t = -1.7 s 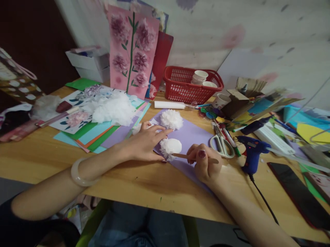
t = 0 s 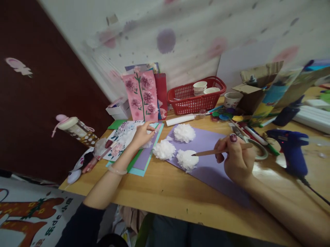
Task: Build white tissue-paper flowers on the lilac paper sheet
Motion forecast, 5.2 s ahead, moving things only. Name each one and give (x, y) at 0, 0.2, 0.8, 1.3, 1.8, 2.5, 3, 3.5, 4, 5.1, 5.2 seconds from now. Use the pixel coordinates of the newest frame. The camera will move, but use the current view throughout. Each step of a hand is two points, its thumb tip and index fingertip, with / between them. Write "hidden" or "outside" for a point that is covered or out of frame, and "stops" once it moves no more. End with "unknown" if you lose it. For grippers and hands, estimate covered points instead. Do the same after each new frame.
wooden sculpting stick: (221, 151) (219, 150) (211, 153) (205, 153) (197, 155) (202, 158) (196, 158) (200, 158) (192, 163) (202, 157) (205, 156)
small white tissue piece: (150, 134) (163, 138) (184, 154) (183, 156) (181, 158) hidden hidden hidden hidden hidden hidden
left hand: (154, 131)/(157, 123) (162, 136)/(162, 126) (183, 155)/(192, 146) (182, 155)/(192, 145) (168, 159)/(173, 161) (167, 161)/(172, 164) (168, 160)/(177, 159) (170, 162)/(180, 163) (168, 161)/(178, 165) (168, 161)/(176, 165) (164, 155)/(171, 157)
right hand: (231, 135)/(218, 152) (230, 136)/(216, 152) (216, 141)/(208, 155) (209, 141)/(205, 156) (196, 145)/(198, 159) (202, 148)/(200, 162) (194, 150)/(196, 163) (198, 149)/(199, 162) (187, 156)/(192, 166) (205, 148)/(203, 160) (206, 147)/(203, 158)

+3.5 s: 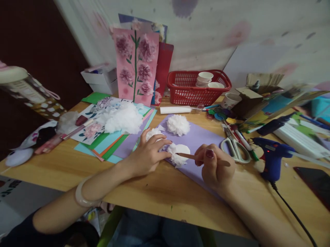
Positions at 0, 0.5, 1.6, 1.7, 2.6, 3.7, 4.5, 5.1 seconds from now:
wooden sculpting stick: (202, 159) (190, 162) (205, 157) (208, 158) (206, 145) (217, 173) (198, 173) (215, 189)
left hand: (160, 155)/(170, 157) (158, 153)/(168, 159) (158, 154)/(166, 159) (155, 146)/(163, 150) (149, 102)/(147, 97) (177, 154)/(181, 156) (164, 168)/(169, 168) (164, 169)/(167, 169)
right hand: (204, 149)/(197, 162) (187, 155)/(187, 165) (212, 149)/(202, 160) (214, 149)/(202, 158) (203, 145)/(197, 139) (212, 169)/(202, 168) (191, 166)/(186, 169) (206, 185)/(198, 180)

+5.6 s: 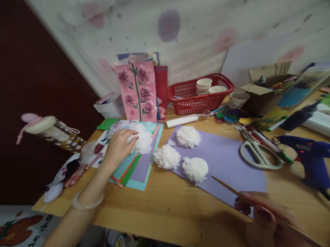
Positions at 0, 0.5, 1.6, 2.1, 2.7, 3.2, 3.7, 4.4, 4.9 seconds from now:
wooden sculpting stick: (253, 205) (260, 204) (237, 200) (238, 192) (220, 182) (210, 189) (230, 187) (216, 163) (223, 179)
small white tissue piece: hidden (141, 134) (197, 169) (195, 171) (191, 171) hidden hidden hidden hidden
left hand: (137, 138)/(139, 135) (138, 133)/(139, 133) (190, 165)/(194, 169) (189, 164)/(192, 167) (179, 182)/(183, 180) (179, 182)/(182, 181) (180, 183)/(182, 183) (179, 184)/(180, 184) (179, 182)/(182, 181)
right hand: (255, 206)/(238, 198) (250, 199)/(238, 192) (226, 193)/(214, 188) (229, 189)/(217, 184) (210, 178)/(203, 178) (204, 184)/(194, 181) (221, 184)/(210, 179) (211, 158)/(210, 168) (218, 179)/(206, 175)

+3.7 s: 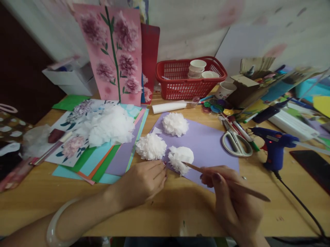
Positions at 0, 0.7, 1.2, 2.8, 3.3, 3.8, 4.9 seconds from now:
wooden sculpting stick: (222, 180) (205, 154) (215, 171) hidden hidden hidden (230, 138)
left hand: (166, 176)/(168, 174) (165, 176)/(166, 175) (166, 175)/(168, 172) (128, 129)/(132, 127) (128, 117)/(127, 119) (129, 114)/(129, 118) (185, 142)/(183, 141)
right hand: (212, 176)/(202, 172) (202, 149)/(197, 159) (208, 171)/(197, 168) unknown

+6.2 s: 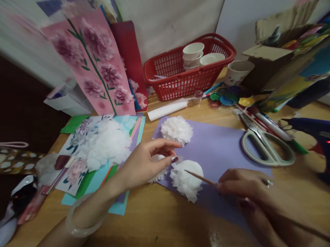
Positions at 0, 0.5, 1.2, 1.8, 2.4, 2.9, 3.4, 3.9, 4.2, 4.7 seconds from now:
wooden sculpting stick: (242, 200) (216, 194) (208, 188) (197, 186) (222, 215) (277, 230) (262, 207) (266, 182) (252, 188) (241, 189)
small white tissue piece: (177, 162) (181, 166) (178, 165) (176, 164) (182, 174) hidden hidden hidden hidden hidden
small white tissue piece: hidden hidden hidden hidden hidden hidden (110, 146) (131, 160) (180, 188) (185, 184)
left hand: (174, 157)/(182, 148) (180, 162)/(179, 143) (180, 161)/(181, 143) (177, 160)/(179, 141) (147, 137)/(149, 124) (96, 145)/(99, 146) (106, 144)/(106, 143) (128, 173)/(122, 154) (184, 210)/(174, 162) (190, 203)/(182, 165)
right hand: (239, 197)/(216, 195) (224, 216)/(208, 201) (210, 188)/(197, 191) (199, 189)/(195, 200) (253, 240)/(221, 226) (271, 226)/(236, 217) (252, 200)/(233, 202) (281, 178)/(237, 179) (273, 179)/(233, 180) (257, 175)/(225, 180)

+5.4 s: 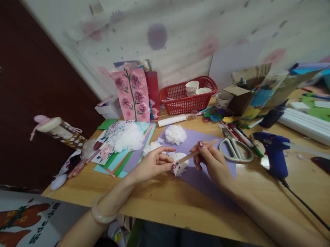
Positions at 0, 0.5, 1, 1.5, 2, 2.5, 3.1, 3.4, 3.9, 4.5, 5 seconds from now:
wooden sculpting stick: (196, 152) (202, 151) (200, 152) (203, 148) (196, 151) (200, 151) (195, 154) (193, 158) (204, 149) (196, 152) (193, 154)
small white tissue piece: (176, 163) (177, 166) (178, 163) (166, 151) (173, 155) stops
left hand: (176, 167)/(175, 152) (176, 169)/(175, 152) (177, 163)/(175, 150) (167, 152)/(167, 145) (170, 151)/(176, 151) (173, 156)/(177, 142) (162, 163)/(166, 156) (162, 176)/(167, 168) stops
right hand: (198, 143)/(192, 153) (204, 140)/(198, 150) (202, 142)/(194, 152) (204, 139)/(196, 150) (196, 144)/(190, 156) (197, 145)/(192, 158) (191, 151)/(186, 158) (187, 155)/(184, 162) (202, 144)/(195, 153) (192, 148)/(188, 156) (189, 149)/(187, 160)

